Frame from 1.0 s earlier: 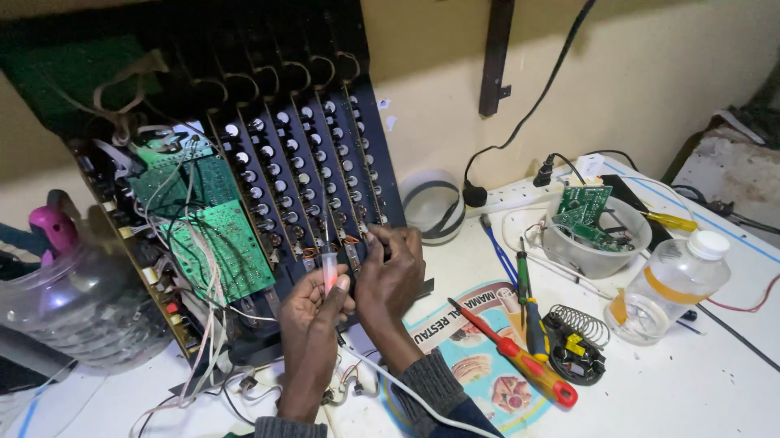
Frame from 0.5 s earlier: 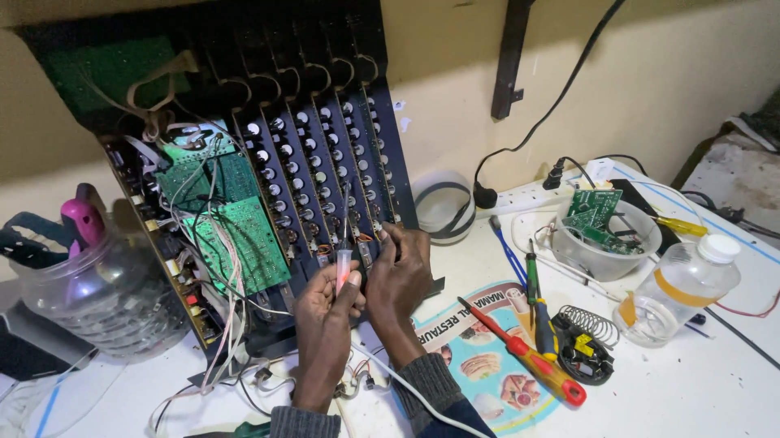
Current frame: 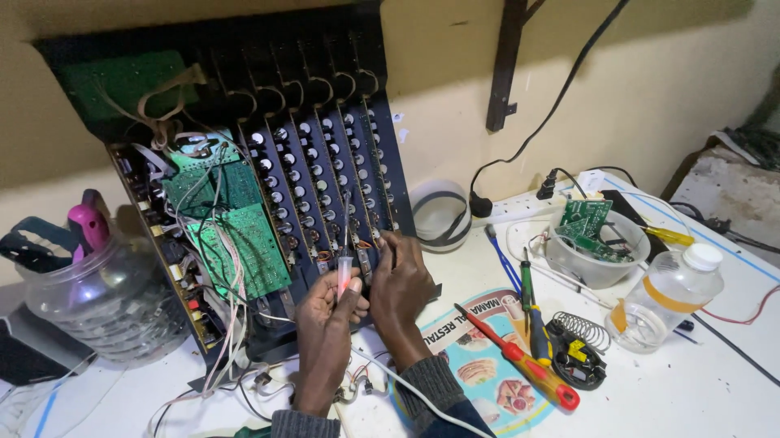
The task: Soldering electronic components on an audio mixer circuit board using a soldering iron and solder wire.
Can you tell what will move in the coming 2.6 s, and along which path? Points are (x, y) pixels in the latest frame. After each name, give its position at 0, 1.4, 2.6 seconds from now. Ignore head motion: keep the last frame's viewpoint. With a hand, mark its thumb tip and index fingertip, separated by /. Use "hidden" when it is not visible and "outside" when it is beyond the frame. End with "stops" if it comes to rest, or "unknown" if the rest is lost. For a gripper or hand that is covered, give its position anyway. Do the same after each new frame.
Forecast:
soldering iron with pink handle: (345, 270) (425, 274) (496, 259)
left hand: (357, 284)/(358, 269) (409, 321)/(407, 270) (362, 378)/(384, 360)
right hand: (389, 243)/(387, 234) (405, 291)/(399, 301) (519, 251)/(495, 239)

